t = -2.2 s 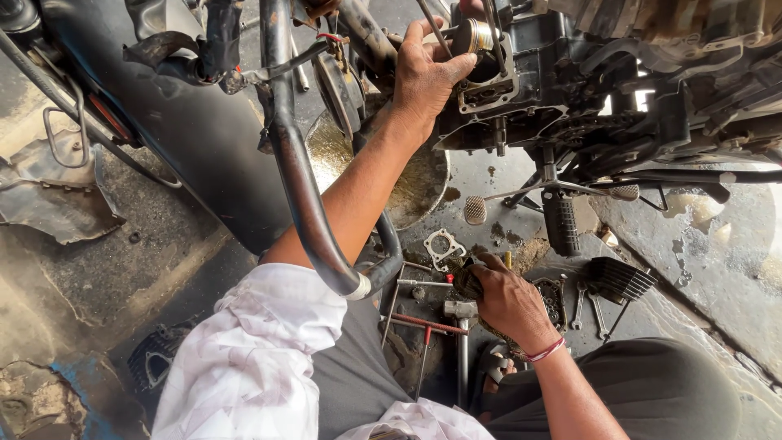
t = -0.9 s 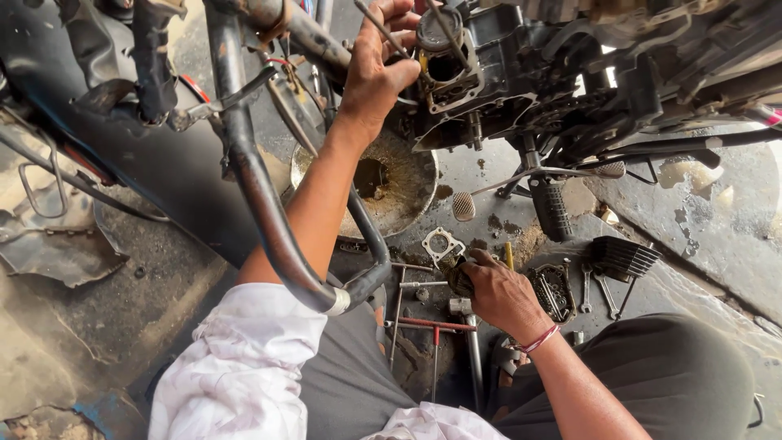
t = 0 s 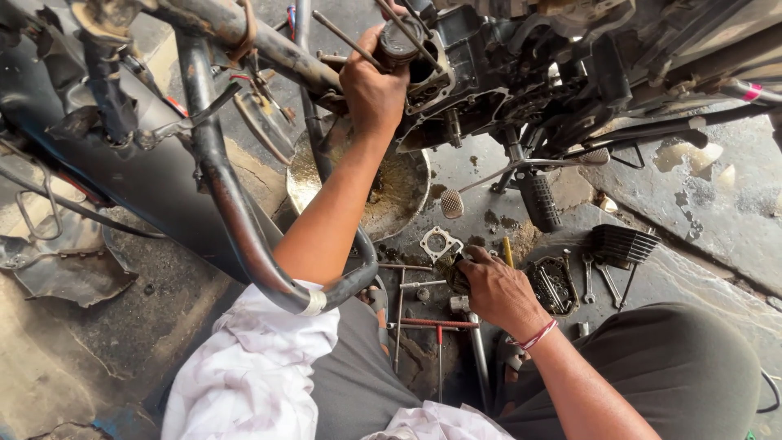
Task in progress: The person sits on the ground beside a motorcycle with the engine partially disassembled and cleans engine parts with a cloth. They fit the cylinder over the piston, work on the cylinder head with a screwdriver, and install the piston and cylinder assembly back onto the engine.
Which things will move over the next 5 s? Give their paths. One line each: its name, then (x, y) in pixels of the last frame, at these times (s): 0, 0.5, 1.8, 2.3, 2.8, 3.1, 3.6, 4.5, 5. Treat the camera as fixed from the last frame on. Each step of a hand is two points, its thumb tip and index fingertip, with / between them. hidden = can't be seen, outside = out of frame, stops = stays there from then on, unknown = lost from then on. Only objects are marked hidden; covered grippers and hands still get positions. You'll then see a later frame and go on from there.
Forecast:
dirty olive-green cloth: (459, 275) (463, 276) (465, 278) (453, 276) (452, 269) (456, 282) (484, 220) (469, 185) (400, 152)
round metal piston: (398, 43) (394, 45) (401, 40) (415, 25) (403, 40) (408, 41) (399, 34) (390, 55) (393, 45)
left hand: (413, 49)/(395, 27) (401, 57)/(386, 31) (407, 53)/(393, 33) (383, 64)/(406, 14) (380, 70)/(392, 6) (390, 67)/(392, 20) (410, 156)/(410, 114) (405, 76)/(383, 49) (402, 25)/(399, 38)
right hand: (479, 286)/(460, 262) (478, 284)/(462, 265) (480, 293)/(457, 270) (476, 292)/(463, 274) (461, 282)/(465, 254) (458, 282)/(460, 262) (517, 199)/(507, 196) (472, 175)/(483, 151) (413, 170)/(403, 142)

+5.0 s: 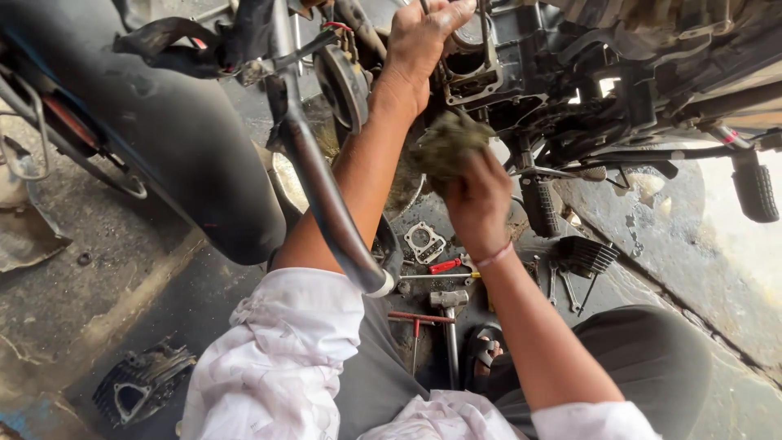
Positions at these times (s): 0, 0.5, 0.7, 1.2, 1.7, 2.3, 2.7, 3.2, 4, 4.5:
dirty olive-green cloth: (448, 147) hidden hidden hidden hidden (453, 187) (449, 61) (388, 170) (415, 155) (487, 2)
round metal piston: (467, 32) (466, 36) hidden hidden hidden (403, 14) (402, 12) (417, 19) stops
left hand: (467, 12)/(456, 25) (458, 3)/(445, 15) (441, 13)/(439, 7) (473, 26)/(475, 7) (416, 42)/(422, 27) (423, 3)/outside (425, 3)/outside (422, 4)/(406, 5) (422, 13)/outside (415, 20)/outside
right hand: (457, 167)/(457, 137) (395, 120)/(403, 84) (385, 113)/(391, 107) (402, 102)/(411, 98) (382, 123)/(383, 127) (471, 185)/(469, 166) (428, 104)/(432, 68) (418, 164)/(419, 163) (473, 141)/(467, 139) (473, 31)/(460, 26)

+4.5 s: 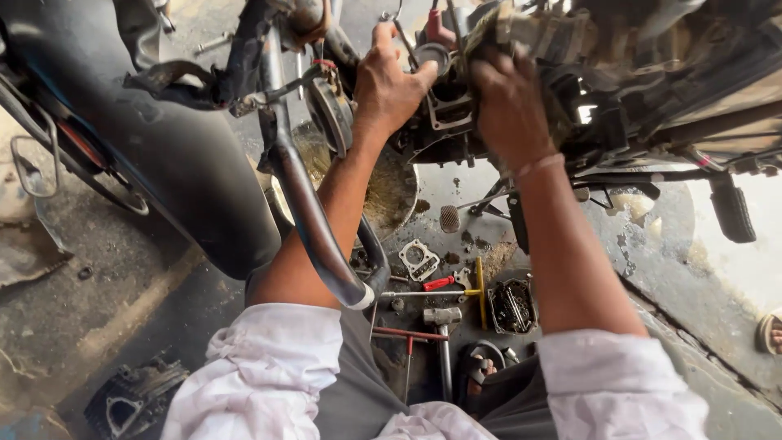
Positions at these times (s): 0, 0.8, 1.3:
dirty olive-green cloth: (495, 49) (499, 143) (493, 142)
left hand: (428, 63)/(394, 25) (416, 61)/(378, 21) (416, 66)/(371, 18)

